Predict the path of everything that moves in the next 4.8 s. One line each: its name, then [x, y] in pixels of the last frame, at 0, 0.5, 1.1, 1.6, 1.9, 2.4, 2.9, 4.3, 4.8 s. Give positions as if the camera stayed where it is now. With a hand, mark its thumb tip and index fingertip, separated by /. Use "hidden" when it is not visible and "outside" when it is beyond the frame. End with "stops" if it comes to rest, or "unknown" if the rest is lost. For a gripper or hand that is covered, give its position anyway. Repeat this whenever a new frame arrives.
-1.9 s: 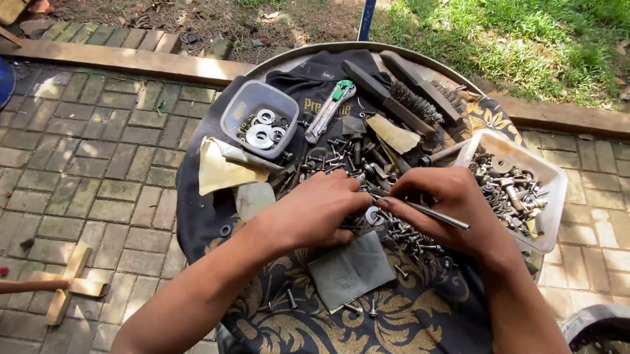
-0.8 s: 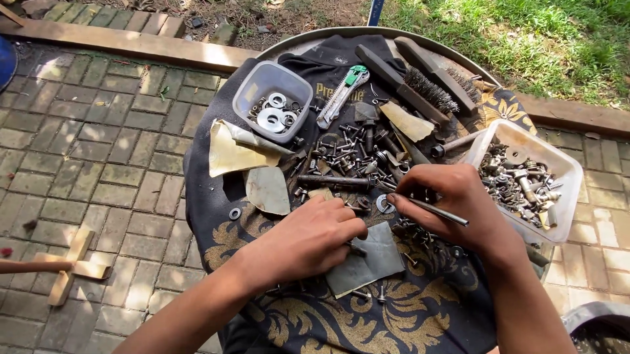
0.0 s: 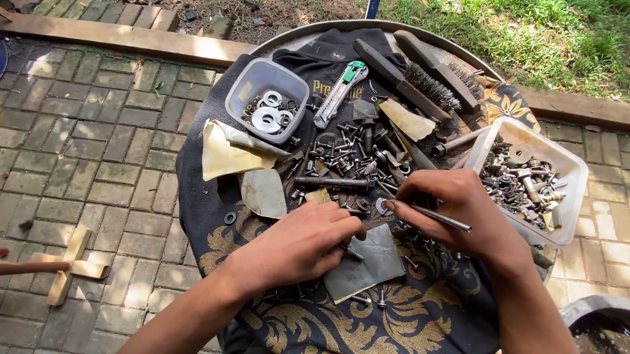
thin metal rod brush with wire tip: [425, 210] [409, 276] [407, 294] [405, 289] [407, 297] [413, 288] [411, 283] stops
right hand: [396, 204]/[401, 207] [388, 273]/[397, 269] [381, 287]/[395, 284] [382, 283]/[394, 282] [381, 293]/[397, 291] [390, 284]/[400, 282] [391, 282]/[402, 280] [384, 281]/[398, 281] [384, 282]/[398, 281]

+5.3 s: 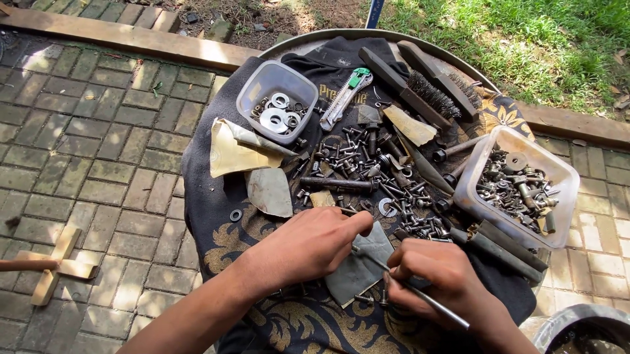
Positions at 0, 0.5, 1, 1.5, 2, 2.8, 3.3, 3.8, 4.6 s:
thin metal rod brush with wire tip: [414, 289] [418, 286] [414, 289] [413, 288] [422, 270] [426, 264] [417, 281] [413, 292] [403, 306]
small steel bolt: [365, 299] [365, 299] [365, 299] [365, 299] [365, 299] [360, 275] [357, 259] [349, 263] [351, 257]
left hand: [347, 241]/[350, 234] [349, 239]/[359, 224] [348, 236]/[354, 227] [340, 262]/[350, 246] [345, 196]/[336, 195] [370, 300]/[373, 294] [357, 259]/[351, 247] [340, 269]/[343, 259] [342, 262]/[332, 260]
right hand: [388, 282]/[406, 284] [391, 282]/[409, 280] [390, 283]/[406, 283] [390, 282]/[406, 282] [396, 254]/[410, 256] [402, 252]/[410, 247] [394, 272]/[407, 272] [387, 282]/[403, 283] [375, 295]/[395, 296]

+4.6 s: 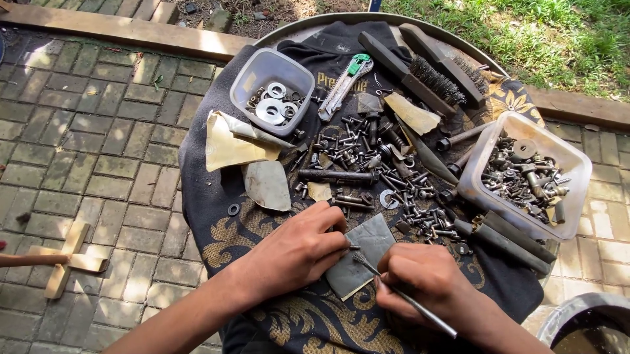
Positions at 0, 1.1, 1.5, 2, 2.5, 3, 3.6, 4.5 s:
thin metal rod brush with wire tip: [406, 296] [406, 283] [409, 283] [420, 270] [435, 267] [533, 194] [550, 192] [439, 240]
left hand: [344, 253]/[334, 251] [342, 248]/[334, 248] [341, 245]/[333, 248] [333, 223]/[331, 221] [337, 228]/[330, 226] [398, 193]/[407, 184] [415, 238]/[431, 224] [368, 260]/[383, 253]
right hand: [378, 285]/[398, 286] [379, 276]/[394, 275] [382, 280]/[398, 282] [383, 256]/[389, 246] [397, 238]/[391, 231] [515, 188]/[512, 174] [508, 187]/[514, 171] [394, 233]/[397, 227]

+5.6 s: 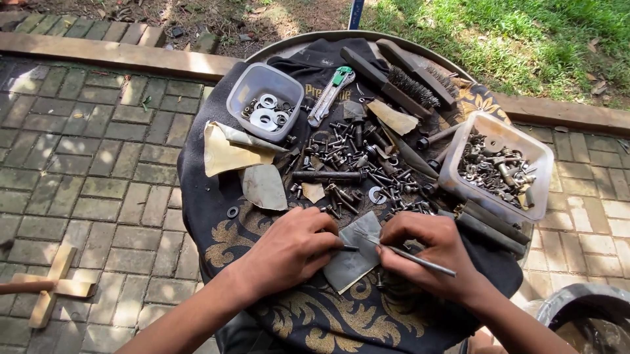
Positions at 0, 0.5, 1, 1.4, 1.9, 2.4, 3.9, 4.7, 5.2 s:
thin metal rod brush with wire tip: [408, 256] [392, 296] [395, 286] [395, 285] [397, 281] [397, 287] [399, 292] [396, 299] [397, 293]
right hand: [381, 254]/[390, 250] [368, 283]/[381, 285] [373, 278]/[384, 276] [371, 280]/[381, 278] [370, 275]/[384, 272] [370, 279]/[385, 279] [370, 281]/[388, 285] stops

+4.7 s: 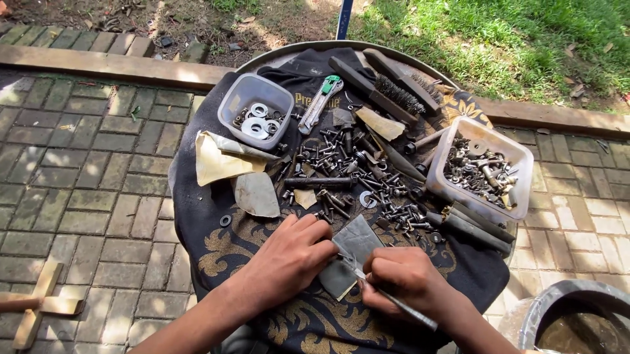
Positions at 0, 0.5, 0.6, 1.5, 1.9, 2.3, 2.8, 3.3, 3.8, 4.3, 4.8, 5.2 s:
thin metal rod brush with wire tip: [391, 297] [391, 292] [396, 290] [405, 288] [399, 284] [402, 300] [396, 306] [405, 292] [402, 289] [399, 297] [396, 302] [396, 290]
small dark bolt: [343, 256] [343, 256] [343, 255] [344, 261] [346, 260] [342, 267] [342, 269] [343, 263] stops
left hand: [331, 255]/[327, 253] [331, 254]/[328, 251] [331, 253]/[327, 251] [332, 256]/[324, 257] [331, 265]/[332, 255] [332, 265]/[329, 260] [330, 265]/[328, 262] stops
right hand: [364, 284]/[379, 285] [366, 284]/[378, 285] [370, 279]/[379, 280] [377, 280]/[387, 283] [371, 280]/[377, 276] [372, 293]/[385, 292] [365, 297]/[380, 296] [378, 285]/[387, 285] [376, 282]/[383, 281] [369, 287]/[382, 288] [367, 297]/[375, 291] [369, 287]/[379, 285]

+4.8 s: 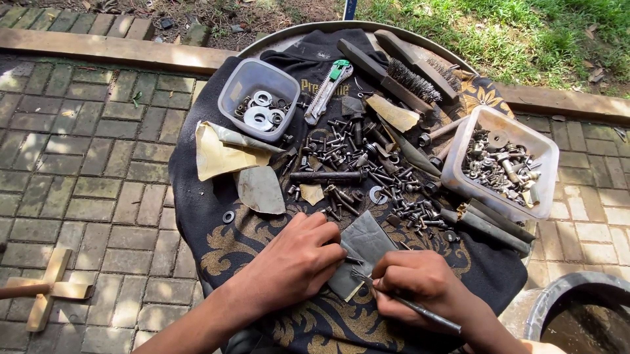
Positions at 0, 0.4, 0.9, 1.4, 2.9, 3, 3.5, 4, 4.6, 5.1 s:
thin metal rod brush with wire tip: [408, 303] [408, 290] [411, 292] [413, 303] [416, 294] [415, 294] [415, 294] [408, 299] [403, 297] [410, 298]
right hand: [377, 296]/[385, 290] [379, 286]/[390, 284] [383, 285]/[395, 285] [380, 296]/[392, 294] [387, 286]/[399, 288] [387, 287]/[397, 289] [383, 285]/[396, 283] [375, 287]/[386, 283] stops

